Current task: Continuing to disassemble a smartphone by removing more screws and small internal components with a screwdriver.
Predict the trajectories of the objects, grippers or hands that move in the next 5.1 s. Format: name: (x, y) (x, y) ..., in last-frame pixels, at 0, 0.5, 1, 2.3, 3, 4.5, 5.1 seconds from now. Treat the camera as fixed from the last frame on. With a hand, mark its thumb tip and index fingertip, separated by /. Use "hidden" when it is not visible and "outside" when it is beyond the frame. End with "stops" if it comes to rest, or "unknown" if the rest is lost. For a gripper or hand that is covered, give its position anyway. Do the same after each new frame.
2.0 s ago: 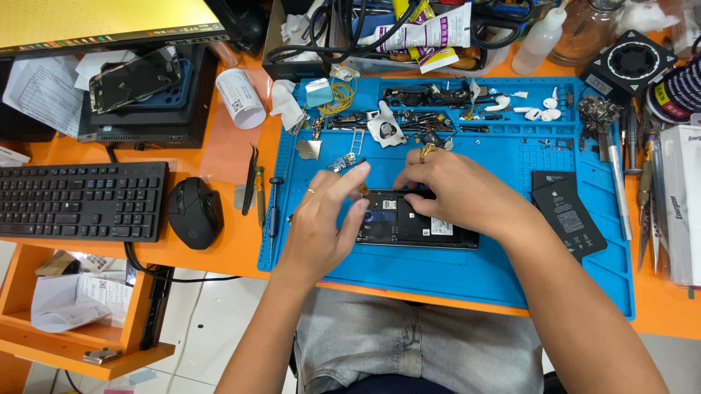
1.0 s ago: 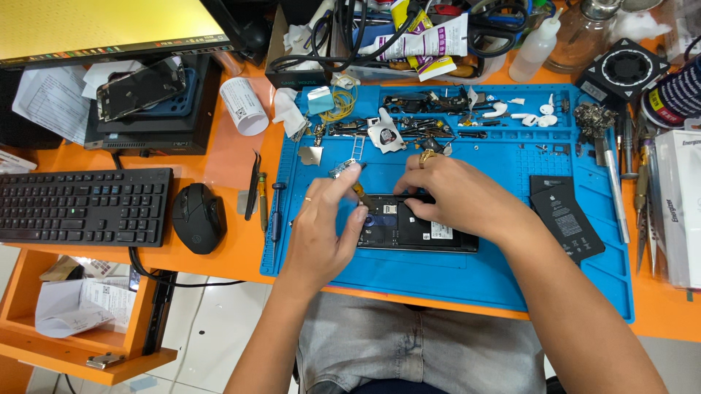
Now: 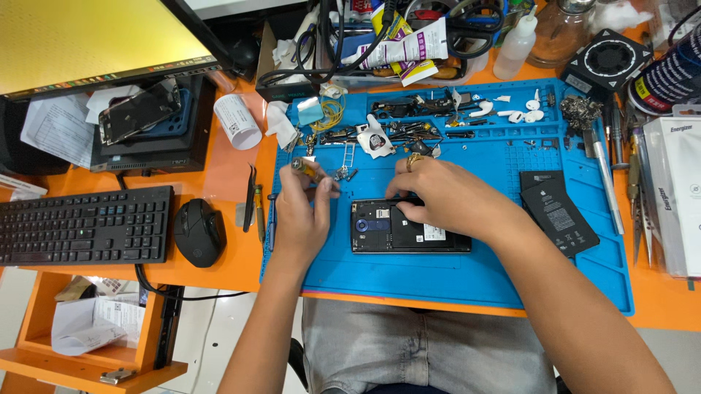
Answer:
black smartphone with white label: (411, 227) (411, 226) (410, 227) (416, 232) (417, 200) (421, 216) (421, 216)
yellow-handled precision screwdriver: (313, 174) (301, 200) (325, 231) (278, 221) (285, 215) (363, 186) (366, 191)
left hand: (327, 177)/(319, 166) (322, 203)/(303, 182) (336, 237)/(306, 208) (294, 223)/(246, 200) (298, 215)/(257, 192) (369, 196)/(365, 161) (376, 199)/(367, 165)
right hand: (400, 203)/(402, 202) (400, 204)/(404, 203) (401, 206)/(403, 202) (394, 221)/(391, 212) (437, 178)/(427, 146) (394, 210)/(392, 199) (389, 210)/(396, 202)

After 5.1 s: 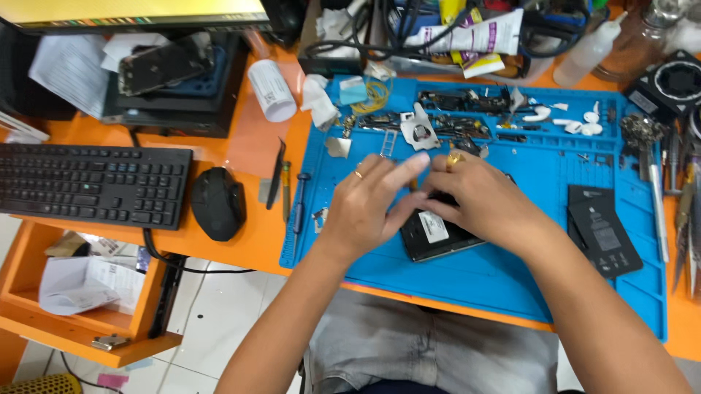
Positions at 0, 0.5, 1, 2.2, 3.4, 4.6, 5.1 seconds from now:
yellow-handled precision screwdriver: (415, 184) (411, 175) (367, 153) (392, 173) (377, 175) (400, 195) (411, 202)
left hand: (423, 194)/(424, 157) (422, 190)/(415, 142) (381, 161)/(378, 147) (399, 183)/(396, 144) (384, 184)/(352, 137) (408, 205)/(399, 170) (417, 211)/(421, 179)

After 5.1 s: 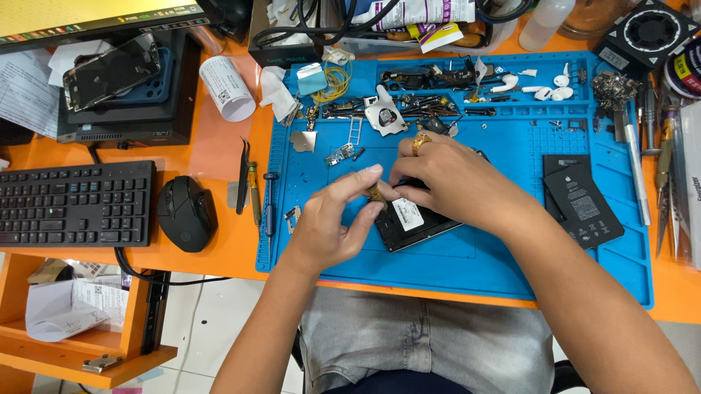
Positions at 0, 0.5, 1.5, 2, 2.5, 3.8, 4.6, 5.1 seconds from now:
yellow-handled precision screwdriver: (376, 192) (377, 185) (371, 187) (334, 163) (339, 169) (360, 178) (336, 156) hidden
black computer mouse: (186, 212) (186, 212) (186, 212) (186, 212) (186, 212) (186, 212) (186, 212) (180, 199)
left hand: (384, 200)/(382, 167) (386, 199)/(385, 155) (386, 201)/(374, 160) (350, 171)/(342, 158) (359, 181)/(316, 136) (365, 191)/(367, 155) (351, 169)/(327, 127) (388, 190)/(412, 166)
right hand: (397, 190)/(398, 184) (399, 190)/(400, 183) (398, 189)/(395, 183) (397, 186)/(398, 179) (402, 180)/(401, 173) (400, 180)/(401, 173) (409, 135)/(401, 136) (174, 228)/(149, 198)

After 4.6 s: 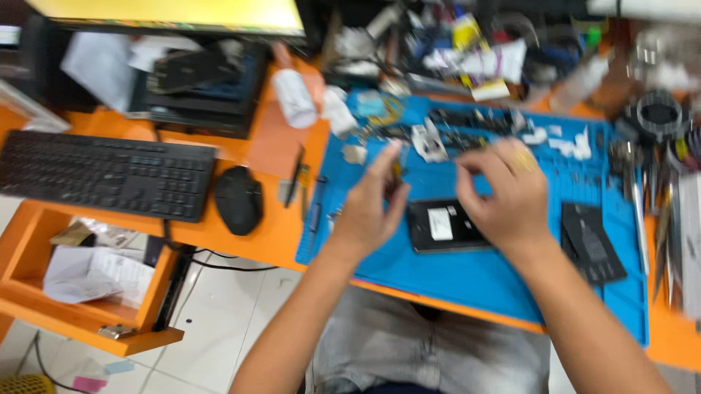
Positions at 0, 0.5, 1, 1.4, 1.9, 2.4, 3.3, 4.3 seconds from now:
black computer mouse: (239, 199) (238, 184) (247, 189) (243, 190) stops
left hand: (404, 184)/(397, 144) (434, 207)/(466, 189) (428, 205)/(447, 178) (416, 204)/(441, 171) (410, 202)/(439, 168) stops
right hand: (462, 164)/(456, 163) (226, 208)/(215, 177) (238, 202)/(232, 175) (238, 201)/(228, 176) (236, 199)/(228, 172) (233, 199)/(227, 171) stops

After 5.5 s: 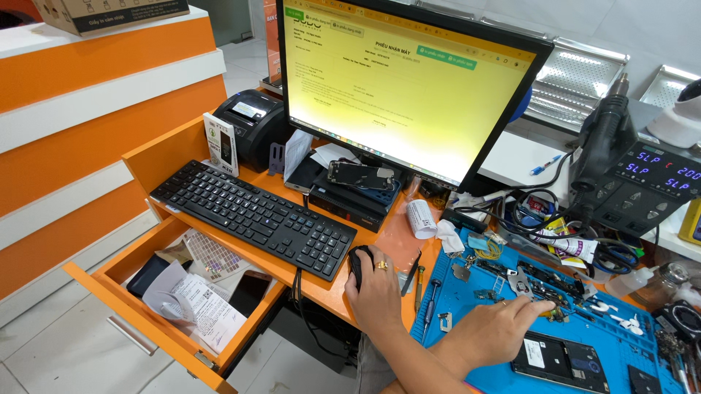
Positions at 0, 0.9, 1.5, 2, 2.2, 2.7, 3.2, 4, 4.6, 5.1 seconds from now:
black smartphone with white label: (559, 362) (559, 362) (559, 362) (559, 362) (559, 362) (559, 362) (559, 362) (549, 361) stops
yellow-handled precision screwdriver: hidden hidden hidden hidden hidden hidden hidden (515, 304) (519, 310) (499, 288)
left hand: (519, 321)/(550, 301) (519, 321)/(550, 301) (518, 321)/(551, 302) (520, 320)/(549, 301) (519, 320)/(550, 301) (520, 318)/(550, 300) (526, 311)/(538, 293) (517, 317)/(519, 282) (520, 329)/(525, 297) (510, 300)/(500, 283)
right hand: (354, 273)/(359, 252) (354, 274)/(358, 251) (355, 273)/(357, 251) (355, 275)/(358, 253) (355, 274)/(354, 256) (356, 274)/(353, 251) (350, 307)/(342, 281) (534, 337)/(530, 332) stops

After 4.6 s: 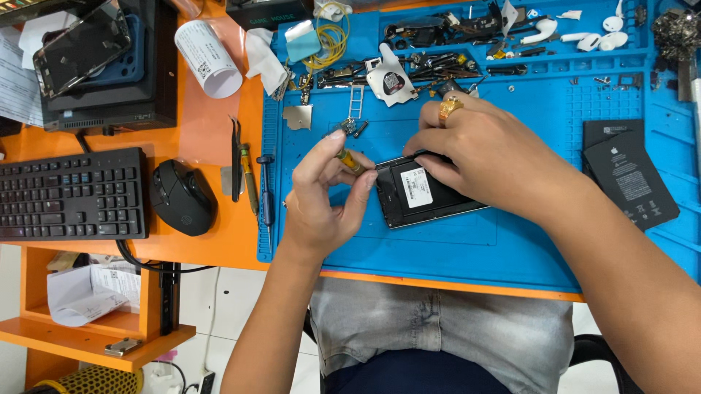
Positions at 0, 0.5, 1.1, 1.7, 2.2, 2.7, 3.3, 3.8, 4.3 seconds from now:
yellow-handled precision screwdriver: (350, 161) (312, 142) (320, 155) (356, 171) (356, 190) (365, 191) (355, 191) (304, 166) (333, 206)
left hand: (372, 178)/(340, 143) (336, 149)/(315, 129) (347, 163)/(307, 125) (378, 189)/(349, 152) (373, 200)/(347, 178) (376, 205)/(356, 172) (369, 205)/(345, 177) (325, 170)/(315, 160) (358, 215)/(304, 179)

